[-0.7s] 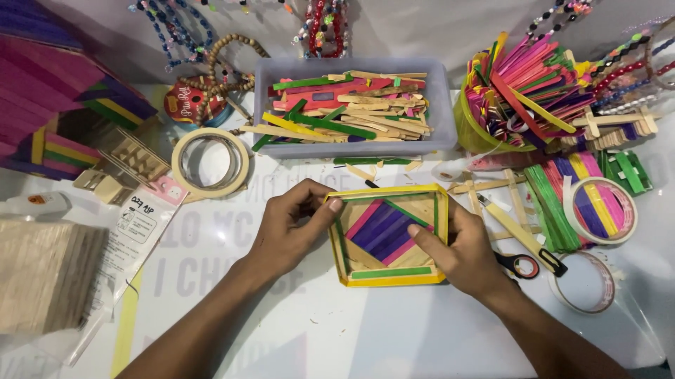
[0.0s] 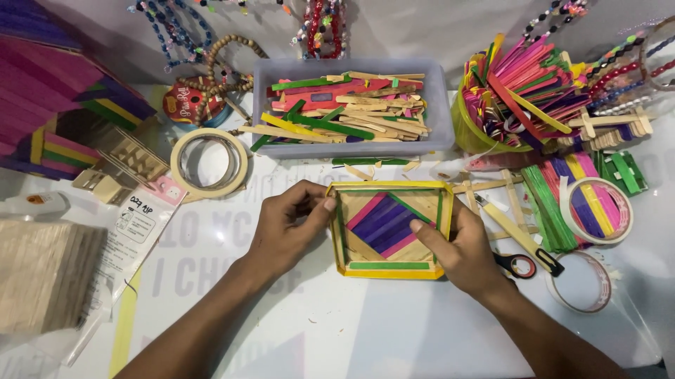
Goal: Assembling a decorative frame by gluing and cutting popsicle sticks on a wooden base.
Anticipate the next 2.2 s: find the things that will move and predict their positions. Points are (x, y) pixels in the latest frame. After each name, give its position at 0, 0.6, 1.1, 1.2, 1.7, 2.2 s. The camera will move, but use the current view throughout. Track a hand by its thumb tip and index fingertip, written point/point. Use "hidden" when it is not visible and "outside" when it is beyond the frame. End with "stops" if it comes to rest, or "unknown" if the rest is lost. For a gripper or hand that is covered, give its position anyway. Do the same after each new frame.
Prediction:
colorful popsicle-stick frame with yellow rim: (390, 230) (401, 220) (399, 219) (398, 220) (401, 218) (400, 224)
left hand: (331, 201)/(335, 200) (289, 177)/(302, 176) (295, 177)/(309, 189) (301, 181)/(313, 189) (318, 193)/(320, 183) (324, 195)/(337, 198)

